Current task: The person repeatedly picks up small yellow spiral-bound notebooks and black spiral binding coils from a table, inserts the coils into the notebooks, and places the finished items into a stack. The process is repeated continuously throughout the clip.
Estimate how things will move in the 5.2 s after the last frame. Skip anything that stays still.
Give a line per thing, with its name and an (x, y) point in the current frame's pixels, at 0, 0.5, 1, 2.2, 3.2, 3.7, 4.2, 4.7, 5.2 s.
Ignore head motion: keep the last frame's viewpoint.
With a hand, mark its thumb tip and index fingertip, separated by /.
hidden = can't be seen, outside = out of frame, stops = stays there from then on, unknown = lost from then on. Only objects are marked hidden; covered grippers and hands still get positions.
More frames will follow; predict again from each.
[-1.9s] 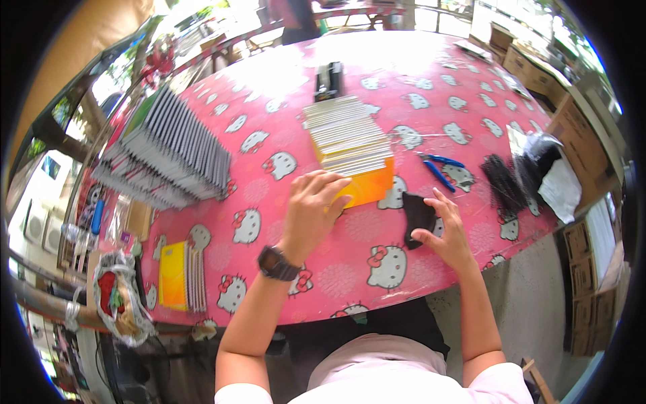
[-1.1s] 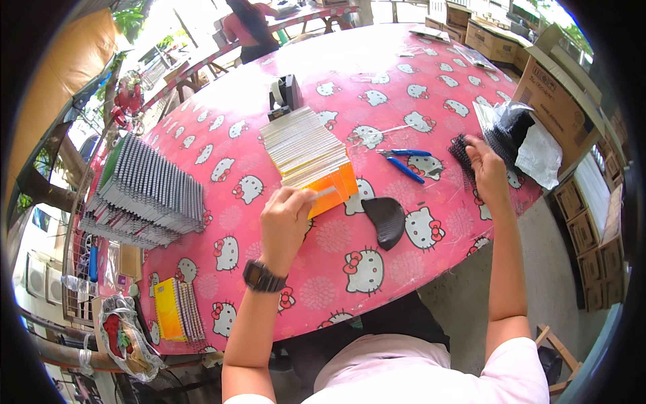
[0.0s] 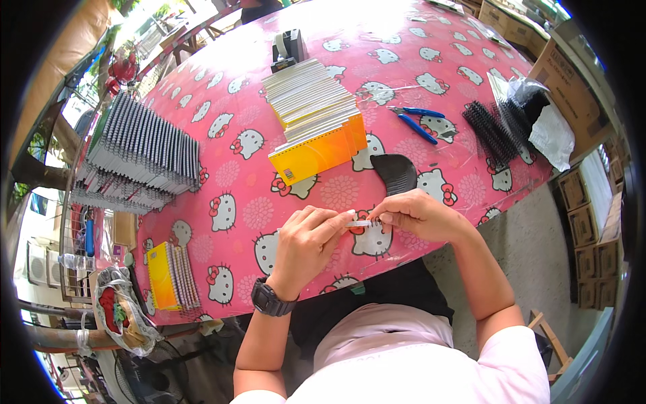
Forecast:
black rubber pad: (396, 173) (393, 181) (394, 190) (358, 195) (391, 178) stops
small yellow notebook: (331, 227) (325, 234) (325, 230) (332, 231) (344, 239) (346, 254) (331, 263) (313, 274) (318, 275)
black spiral coil: (394, 219) (402, 224) (406, 222) (362, 224) (345, 222) (352, 234) (325, 240) (310, 251) (314, 250)
left hand: (341, 230)/(350, 214) (368, 233)/(360, 220) (342, 231)/(332, 223) (324, 233)/(299, 208) (331, 231)/(324, 217) (327, 241)/(323, 230) (331, 238)/(320, 229) (316, 253)/(308, 248) (317, 253)/(313, 249)
right hand: (383, 229)/(372, 218) (392, 191)/(380, 159) (416, 203)/(388, 188) (358, 210)/(360, 191) (351, 234)/(340, 213) (334, 250)/(335, 224) (328, 241)/(332, 229) (309, 252)/(311, 240) (312, 256)/(313, 242)

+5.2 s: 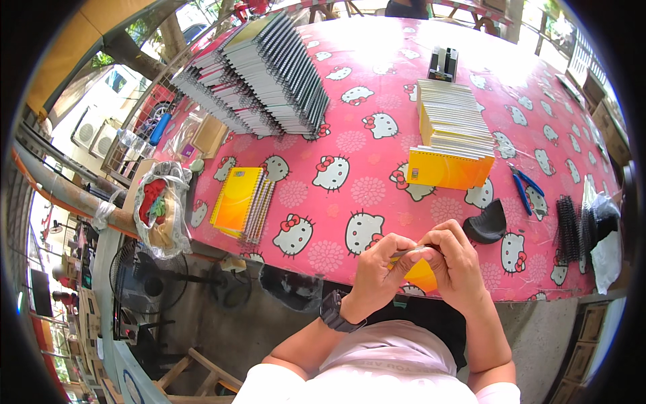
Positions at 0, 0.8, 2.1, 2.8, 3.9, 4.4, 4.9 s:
small yellow notebook: (418, 272) (231, 196) stops
small yellow notebook: (445, 171) (445, 171) (428, 223) (420, 224) (423, 222) (425, 234) (424, 233)
black spiral coil: hidden hidden hidden hidden (575, 228) (494, 242) (482, 251)
left hand: (418, 253)/(412, 247) (212, 219)/(200, 213) (424, 220)/(440, 209) (430, 226)/(444, 216) (441, 231)/(454, 222) (442, 242)/(448, 233) (443, 245)/(447, 237)
right hand: (418, 252)/(424, 241) (473, 254)/(486, 222) (550, 235)/(561, 229) (552, 233)/(561, 226) (576, 224)/(579, 214) (491, 246)/(488, 233) (473, 248)/(468, 241)

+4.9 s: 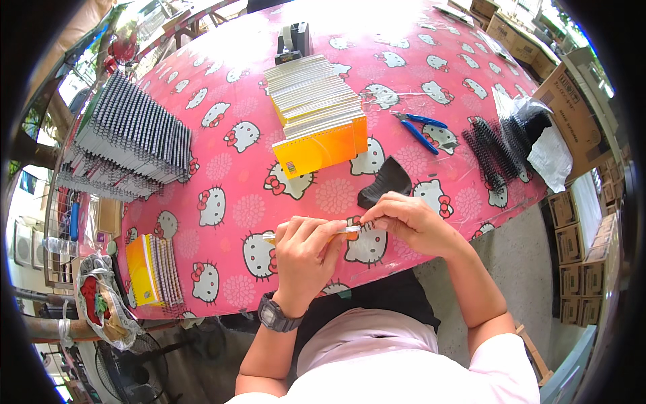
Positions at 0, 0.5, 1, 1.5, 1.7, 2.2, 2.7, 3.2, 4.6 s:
black rubber pad: (387, 184) (387, 184) (382, 189) (373, 238) (374, 224) (351, 240) (338, 225) (324, 219) (369, 214)
small yellow notebook: (311, 235) (317, 241) (317, 243) (309, 243) (309, 244) (305, 244) (314, 238) (328, 236) (294, 263)
black spiral coil: (389, 222) (388, 236) (398, 241) (394, 252) (389, 250) (367, 250) (333, 244) (327, 236) (277, 245)
left hand: (343, 234)/(342, 225) (365, 246)/(358, 227) (363, 248)/(354, 233) (338, 248)/(329, 243) (339, 252)/(327, 231) (336, 253)/(308, 209) (284, 243)/(271, 223) (290, 223)/(282, 202) (236, 242)/(245, 236)
right hand: (377, 223)/(368, 218) (378, 214)/(372, 187) (376, 215)/(378, 177) (377, 246)/(358, 233) (371, 241)/(355, 227) (353, 248)/(339, 237) (340, 240)/(323, 230) (329, 215)/(320, 208) (292, 249)/(292, 205)

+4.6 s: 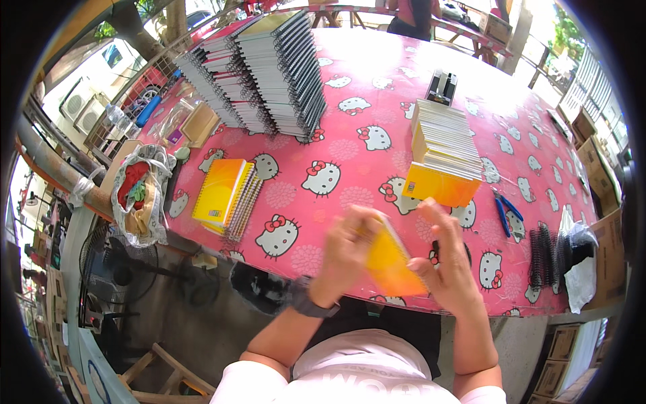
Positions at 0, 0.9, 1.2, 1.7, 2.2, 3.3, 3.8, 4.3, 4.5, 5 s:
black rubber pad: (438, 252) (438, 252) (438, 252) (438, 252) (438, 252) (438, 252) (444, 262) (466, 250) (435, 267) (442, 250)
small yellow notebook: (390, 261) (230, 186) stops
small yellow notebook: (439, 187) (435, 185) (444, 188) (403, 240) (400, 246) (393, 253) (391, 255) (390, 254) (380, 258) (391, 259)
black spiral coil: hidden hidden hidden (547, 243) (449, 257) (452, 277) (451, 293) (442, 292) (430, 291) (436, 284)
left hand: (366, 216)/(370, 217) (420, 179)/(426, 166) (450, 177)/(452, 170) (406, 232)/(424, 224) (407, 250)/(422, 241) (417, 268)/(427, 255) (429, 281)/(424, 267) (411, 268)/(407, 257) (403, 270)/(401, 262) (410, 274)/(416, 231)
right hand: (416, 246)/(428, 215) (472, 243)/(482, 230) (528, 255)/(536, 250) (536, 251)/(545, 238) (441, 249)/(446, 237) (439, 270)/(437, 245) (446, 291)/(440, 255) (467, 268)/(461, 247) (446, 274)/(438, 261) (445, 272)/(432, 258)

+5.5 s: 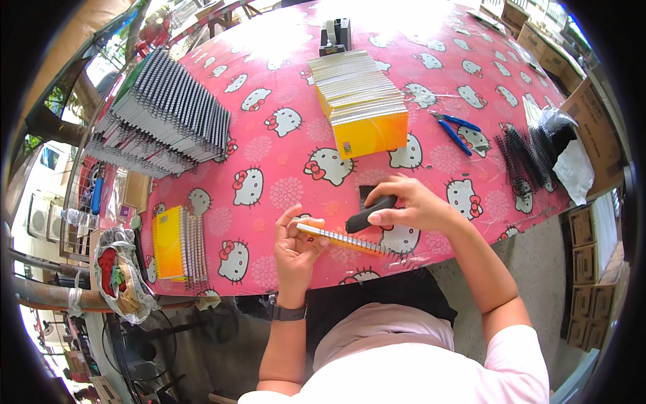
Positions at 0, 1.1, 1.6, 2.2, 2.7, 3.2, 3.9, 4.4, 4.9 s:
black rubber pad: (370, 210) (402, 185) stops
small yellow notebook: (340, 240) (367, 236) (354, 244) (195, 221) (168, 235) (162, 230) (162, 239) stops
small yellow notebook: (371, 135) (371, 135) (371, 135) (371, 135) (371, 135) (364, 139) (343, 210) (345, 216) (350, 214)
black spiral coil: (355, 242) (371, 221) (363, 229) hidden hidden hidden hidden hidden hidden
left hand: (326, 239)/(301, 207) (352, 229)/(342, 215) (345, 239)/(336, 227) (158, 242)/(153, 225) (165, 249)/(142, 249) (186, 239)/(155, 224) (330, 220)/(344, 194) (329, 221)/(350, 198) (349, 213)/(362, 194)
right hand: (375, 218)/(371, 210) (361, 227)/(358, 207) (339, 244)/(351, 223) (381, 198)/(391, 145) (421, 180)/(425, 159) (377, 122)/(374, 109) (365, 224)/(348, 197) (481, 150)/(487, 141) (508, 133)/(506, 125)

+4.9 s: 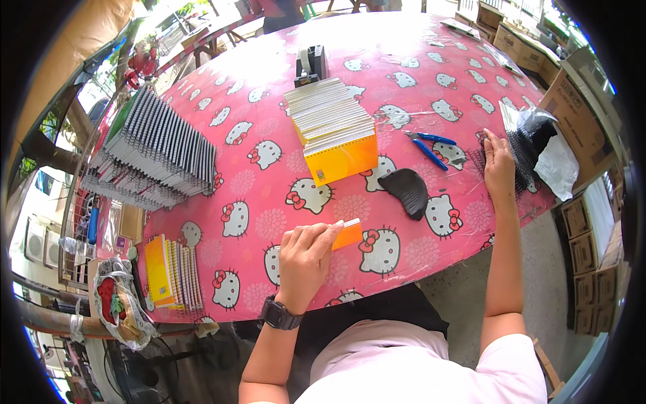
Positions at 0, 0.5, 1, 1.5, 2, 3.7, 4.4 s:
black rubber pad: (406, 191) (406, 191) (406, 191) (398, 190) (386, 208) (314, 238) (334, 201)
small yellow notebook: (328, 240) (326, 242) (323, 243) (315, 250) (313, 253) (335, 254) (326, 264)
black spiral coil: (489, 154) (386, 221) (384, 225) (388, 240) (392, 247) (361, 244) (336, 243)
left hand: (328, 239)/(338, 220) (329, 244)/(340, 228) (332, 246)/(338, 227) (362, 249)/(352, 239) (342, 255)/(327, 248) (332, 250)/(306, 242) (317, 246)/(313, 242)
right hand: (483, 141)/(480, 133) (377, 228)/(369, 219) (369, 237)/(359, 219) (395, 213)/(383, 180) (392, 234)/(375, 210) (324, 254)/(314, 236) (322, 256)/(321, 235)

